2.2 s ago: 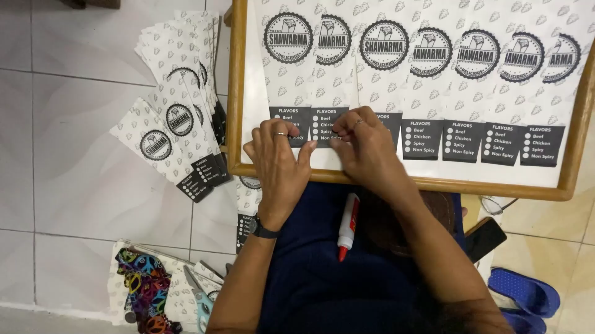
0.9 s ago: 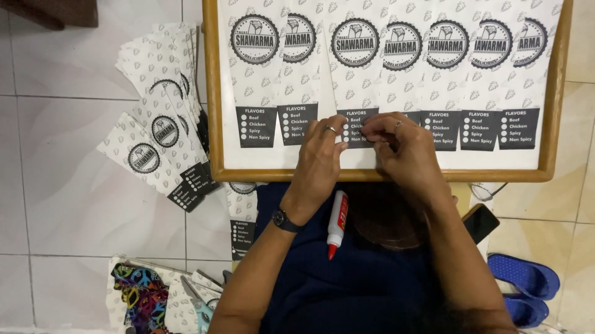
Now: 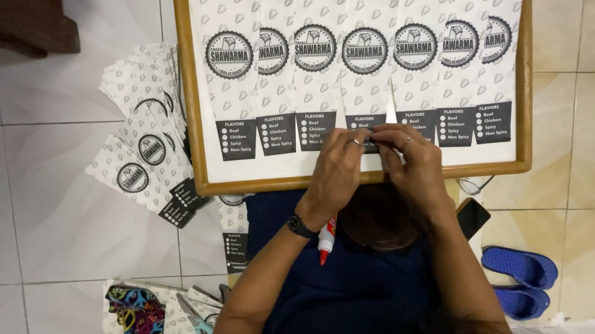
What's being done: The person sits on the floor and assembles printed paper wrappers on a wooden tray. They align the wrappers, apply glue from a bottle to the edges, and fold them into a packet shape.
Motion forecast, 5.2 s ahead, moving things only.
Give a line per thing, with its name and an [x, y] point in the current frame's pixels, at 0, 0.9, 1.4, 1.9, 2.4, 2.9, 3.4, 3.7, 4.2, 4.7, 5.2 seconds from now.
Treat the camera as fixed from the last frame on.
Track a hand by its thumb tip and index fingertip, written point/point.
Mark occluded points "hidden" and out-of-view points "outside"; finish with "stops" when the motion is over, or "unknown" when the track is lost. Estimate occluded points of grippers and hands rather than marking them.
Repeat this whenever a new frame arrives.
left hand: [357, 147]/[371, 133] [350, 151]/[360, 129] [367, 148]/[364, 125] [350, 148]/[358, 127] [351, 150]/[360, 126] [361, 146]/[386, 129] [403, 141]/[410, 126] [396, 139]/[409, 123] [399, 142]/[412, 127] [443, 134]/[458, 123] [446, 139]/[460, 123]
right hand: [382, 144]/[373, 137] [371, 144]/[376, 134] [387, 145]/[375, 134] [384, 144]/[378, 130] [375, 143]/[376, 132] [448, 138]/[440, 125] [416, 143]/[426, 129] [421, 143]/[425, 128] [442, 143]/[433, 128] [478, 137]/[478, 123] [481, 138]/[476, 120]

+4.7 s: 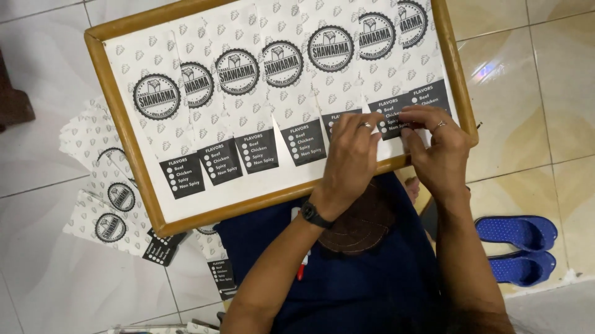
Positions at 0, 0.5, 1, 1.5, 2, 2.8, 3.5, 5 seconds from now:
shawarma paper wrapper: [334, 68] [334, 69] [333, 70] [322, 69] [320, 72] [320, 72] [320, 72] hidden
shawarma paper wrapper: [379, 57] [379, 58] [366, 67] [356, 64] [355, 67] [355, 67] [355, 67] hidden
shawarma paper wrapper: [416, 45] [416, 45] [404, 51] [398, 53] [396, 51] [399, 56] [403, 55] hidden
stack of shawarma paper wrappers: [163, 116] [163, 116] [163, 116] [163, 116] [163, 116] [163, 116] [164, 117] [287, 97]
left hand: [373, 133]/[384, 120] [382, 134]/[391, 117] [372, 143]/[383, 128] [381, 135]/[371, 117] [405, 133]/[406, 108] [395, 136]/[403, 116] [215, 130]/[149, 116] [279, 120]/[242, 104]
right hand: [408, 128]/[401, 116] [415, 127]/[404, 112] [447, 134]/[420, 112] [431, 120]/[437, 103] [417, 126]/[434, 103] [438, 124]/[436, 107] [370, 100]/[413, 55] [292, 134]/[319, 88]

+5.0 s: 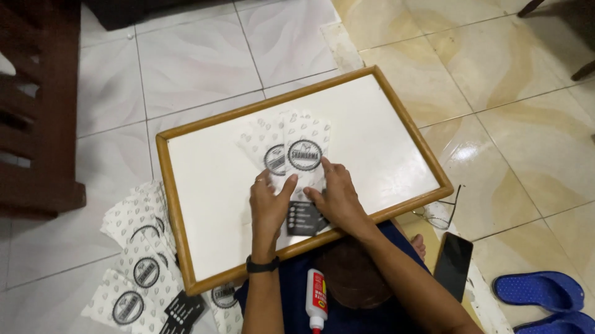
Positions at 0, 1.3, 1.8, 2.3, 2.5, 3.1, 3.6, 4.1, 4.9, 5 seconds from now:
stack of shawarma paper wrappers: [299, 169] [254, 173] [278, 175] [292, 180] [292, 182] [298, 190] stops
left hand: [298, 177]/[268, 172] [269, 181]/[263, 165] [269, 188]/[258, 167] [258, 192]/[232, 168] [257, 193]/[236, 172] [262, 207]/[250, 178] [264, 205]/[249, 180] [268, 204]/[252, 181] stops
right hand: [307, 191]/[324, 158] [309, 173]/[300, 171] [324, 179]/[326, 170] [352, 182]/[350, 149] [371, 173]/[363, 156] [368, 170]/[369, 164] [376, 166]/[377, 161] [370, 167]/[371, 160] [373, 166]/[372, 161] [366, 169]/[366, 164]

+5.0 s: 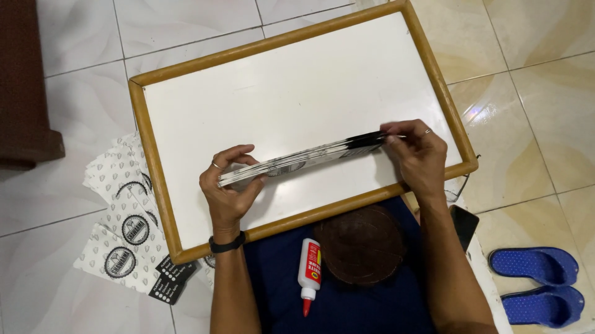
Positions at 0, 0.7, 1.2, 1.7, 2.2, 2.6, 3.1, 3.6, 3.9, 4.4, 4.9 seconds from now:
stack of shawarma paper wrappers: [302, 159] [302, 158] [306, 159] [304, 176] [261, 285] [256, 284] [268, 268] [272, 306] [279, 260] [274, 268] [312, 241]
left hand: [263, 178]/[251, 149] [263, 174]/[254, 150] [264, 173]/[259, 150] [255, 192]/[242, 163] [368, 308]/[360, 309] [338, 298]/[343, 304] [353, 288]/[353, 284] [287, 293]/[284, 293] [336, 277]/[338, 268] [282, 274]/[283, 271] [195, 280]/[205, 248]
right hand: [386, 138]/[387, 132] [388, 140]/[381, 117] [370, 155]/[364, 129] [390, 159]/[395, 149] [376, 301]/[378, 270] [365, 314]/[362, 273] [359, 300]/[370, 294] [396, 255]/[395, 259] [347, 282]/[343, 264] [370, 235]/[356, 234] [348, 231]/[342, 233]

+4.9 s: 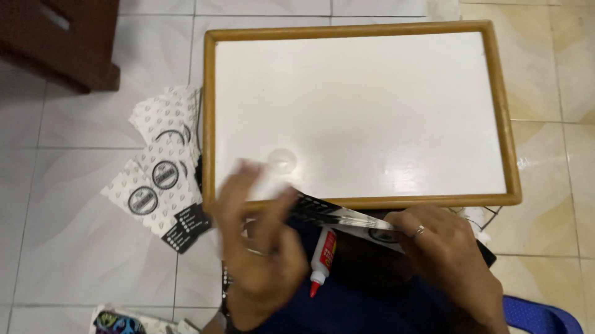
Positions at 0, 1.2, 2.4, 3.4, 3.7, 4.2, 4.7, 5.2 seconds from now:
fanned bunch of shawarma paper wrappers: hidden [169, 147] [169, 147] [171, 145] [101, 122] [350, 84] [353, 110] [343, 113]
shawarma paper wrapper: hidden hidden hidden hidden hidden [410, 77] [390, 117] [397, 110]
left hand: [261, 220]/[286, 189] [193, 199]/[139, 204] [176, 198]/[165, 196] [169, 182]/[162, 189] [137, 167]/[132, 171] [342, 138]/[334, 139] [330, 151]/[310, 136] [395, 187]/[392, 184]
right hand: [397, 222]/[391, 222] [391, 180]/[394, 172] [390, 181]/[392, 174] [395, 178]/[394, 172] [395, 178]/[396, 172] [409, 154]/[379, 139] [393, 152]/[406, 129] [410, 185]/[410, 182]

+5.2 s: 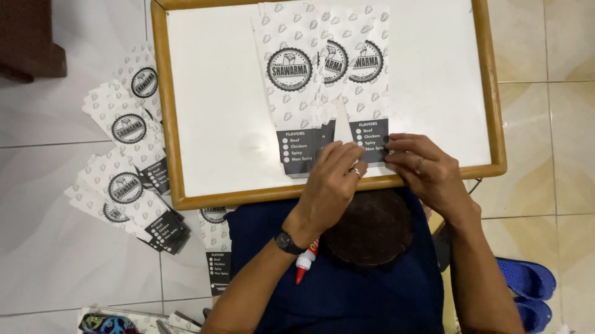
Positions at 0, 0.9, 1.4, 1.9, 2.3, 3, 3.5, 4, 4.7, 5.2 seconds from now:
fanned bunch of shawarma paper wrappers: [309, 89] [307, 88] [307, 88] [307, 88] [307, 88] [306, 86] [296, 87] [343, 86] [293, 86] [255, 89]
shawarma paper wrapper: [367, 82] [372, 83] [370, 82] [370, 82] [370, 82] [373, 81] [443, 62] stops
shawarma paper wrapper: hidden hidden hidden hidden hidden hidden [331, 79] [379, 82] [335, 80] [328, 85]
left hand: [368, 167]/[366, 164] [375, 169]/[367, 166] [371, 164]/[365, 165] [372, 162]/[363, 167] [369, 162]/[365, 165] [356, 153]/[363, 156] [331, 135]/[331, 105] [383, 141]/[375, 115] [337, 132]/[330, 108] [313, 138]/[302, 111]
right hand: [385, 163]/[384, 160] [385, 166]/[386, 164] [384, 166]/[385, 163] [382, 161]/[386, 160] [382, 161]/[388, 158] [376, 159]/[372, 142] [445, 140]/[440, 123] [429, 141]/[427, 131] [352, 165]/[344, 149] [365, 165]/[358, 155]

